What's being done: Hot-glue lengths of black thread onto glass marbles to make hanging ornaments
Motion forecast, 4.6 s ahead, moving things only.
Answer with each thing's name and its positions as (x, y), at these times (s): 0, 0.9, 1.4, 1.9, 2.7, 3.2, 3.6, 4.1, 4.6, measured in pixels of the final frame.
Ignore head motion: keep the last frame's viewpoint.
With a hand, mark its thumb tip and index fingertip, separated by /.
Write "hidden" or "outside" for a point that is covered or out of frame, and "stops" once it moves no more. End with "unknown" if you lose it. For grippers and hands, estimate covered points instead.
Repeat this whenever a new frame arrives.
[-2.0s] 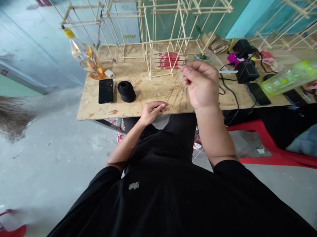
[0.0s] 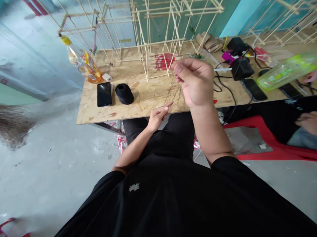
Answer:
red utility knife: (215, 101) (215, 101) (215, 101) (215, 101) (215, 101) (215, 101) (215, 101) (215, 101) (196, 108)
length of black thread: (171, 88) (176, 91) (172, 94) (166, 114) (160, 125) (163, 129) (158, 131) (149, 124) (144, 126)
left hand: (169, 106)/(163, 119) (162, 106)/(161, 111) (154, 103)/(153, 109) (162, 114)/(160, 118) (159, 122)/(159, 124) (164, 129)/(163, 128) (160, 125)/(158, 126) (140, 110)/(138, 112) (144, 124)/(141, 128)
right hand: (165, 63)/(165, 65) (189, 70)/(180, 71) (189, 87)/(190, 85) (172, 127)/(170, 119) (160, 126)/(161, 129) (157, 131)/(164, 137) (156, 133)/(158, 136) (160, 135)/(161, 136) unknown

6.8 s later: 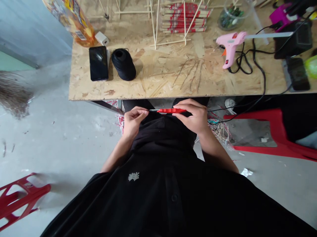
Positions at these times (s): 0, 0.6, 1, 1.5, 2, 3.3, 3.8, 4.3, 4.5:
red utility knife: (170, 111) (170, 111) (187, 98) (231, 82) stops
length of black thread: (150, 111) (150, 112) (150, 115) (152, 116) (154, 116) (152, 114) (178, 70) (178, 74) (176, 74)
left hand: (148, 112)/(147, 114) (148, 112)/(146, 114) (149, 113)/(148, 115) (152, 114)/(151, 116) (154, 114)/(154, 116) (154, 116)/(154, 116) stops
right hand: (173, 112)/(173, 108) (174, 111)/(173, 109) (188, 104)/(194, 96) (227, 88)/(234, 83) (172, 106)/(169, 106) (152, 112)/(153, 114) (179, 45)/(186, 48) (183, 39)/(183, 45) (168, 72)/(167, 77)

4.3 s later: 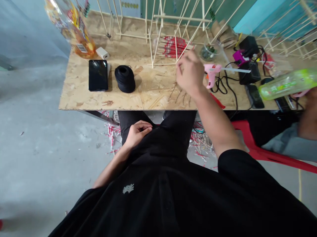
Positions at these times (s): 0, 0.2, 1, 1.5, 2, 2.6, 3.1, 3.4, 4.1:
black thread spool: (125, 78) (125, 78) (125, 78) (125, 78) (125, 78) (127, 82) (126, 80) (126, 80) (132, 86)
length of black thread: hidden hidden (155, 125) (155, 126) (158, 101) (186, 95) (199, 96) (204, 98) (206, 100)
left hand: (152, 128)/(153, 127) (152, 128)/(153, 128) (156, 134)/(158, 133) (160, 139)/(160, 140) (136, 89)/(114, 67) (138, 91)/(116, 66) (134, 93)/(114, 61) (136, 92)/(115, 62) (140, 81)/(140, 83)
right hand: (177, 64)/(177, 68) (165, 88)/(164, 92) (154, 119)/(153, 119) (153, 117)/(150, 119) (177, 111)/(175, 112) (229, 100)/(224, 103) (244, 105)/(241, 105) (255, 110)/(253, 107) (255, 116)/(252, 114)

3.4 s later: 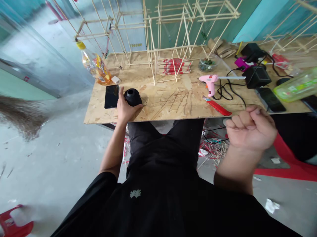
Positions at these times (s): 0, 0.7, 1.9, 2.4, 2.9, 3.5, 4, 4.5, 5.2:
length of black thread: (198, 107) (199, 109) (204, 130) (206, 125) (181, 115) (160, 109) (160, 104) (161, 101) (163, 95)
left hand: (141, 107)/(124, 86) (143, 97)/(143, 99) (139, 92)/(138, 86) (175, 118)/(180, 110) (164, 110)/(166, 113) (156, 103)/(157, 104) (153, 117)/(155, 117) (158, 117)/(159, 118) (159, 113)/(162, 121)
right hand: (248, 115)/(247, 113) (248, 121)/(246, 119) (269, 174)/(265, 175) (260, 140)/(251, 143) (204, 111)/(200, 117) (160, 114)/(161, 115) (160, 91)/(167, 96) (156, 81)/(166, 86) (153, 76)/(163, 83)

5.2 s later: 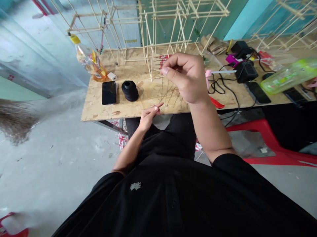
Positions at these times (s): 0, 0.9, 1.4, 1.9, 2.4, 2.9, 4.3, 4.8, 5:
red utility knife: (215, 103) (215, 103) (215, 103) (215, 103) (215, 103) (215, 103) (215, 103) (209, 100) (198, 103)
length of black thread: (162, 88) (157, 94) (167, 95) (172, 103) (159, 119) (155, 124) (157, 130) (147, 132) (143, 133)
left hand: (158, 107)/(160, 115) (164, 109)/(166, 108) (161, 111)/(161, 114) (152, 108)/(154, 112) (159, 120)/(160, 121) (152, 122)/(151, 120) (157, 130)/(156, 131) (146, 132)/(145, 134) (143, 132)/(142, 132)
right hand: (154, 66)/(163, 74) (143, 75)/(152, 83) (172, 76)/(174, 81) (190, 100)/(190, 102) (159, 125)/(159, 121) (156, 126)/(159, 129) (191, 108)/(189, 108) (214, 107)/(216, 104) (207, 111)/(209, 104)

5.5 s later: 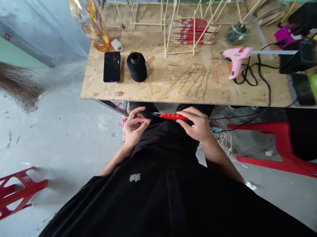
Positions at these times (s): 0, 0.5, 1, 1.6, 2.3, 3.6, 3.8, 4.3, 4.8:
red utility knife: (171, 117) (172, 118) (170, 117) (170, 116) (169, 116) (234, 91) (234, 87) stops
length of black thread: (150, 117) (153, 115) (153, 117) (152, 117) (152, 117) (159, 119) (160, 118) (158, 115) (158, 75)
left hand: (150, 120)/(150, 121) (153, 119)/(153, 120) (152, 119)/(151, 119) (151, 117)/(150, 120) (151, 116)/(150, 120) (159, 117)/(159, 120) stops
right hand: (178, 120)/(175, 115) (179, 121)/(175, 115) (177, 120)/(175, 114) (177, 119)/(174, 113) (176, 119)/(174, 113) (237, 95)/(239, 91) (241, 92)/(249, 88) (159, 114)/(144, 105) (155, 56)/(154, 58)

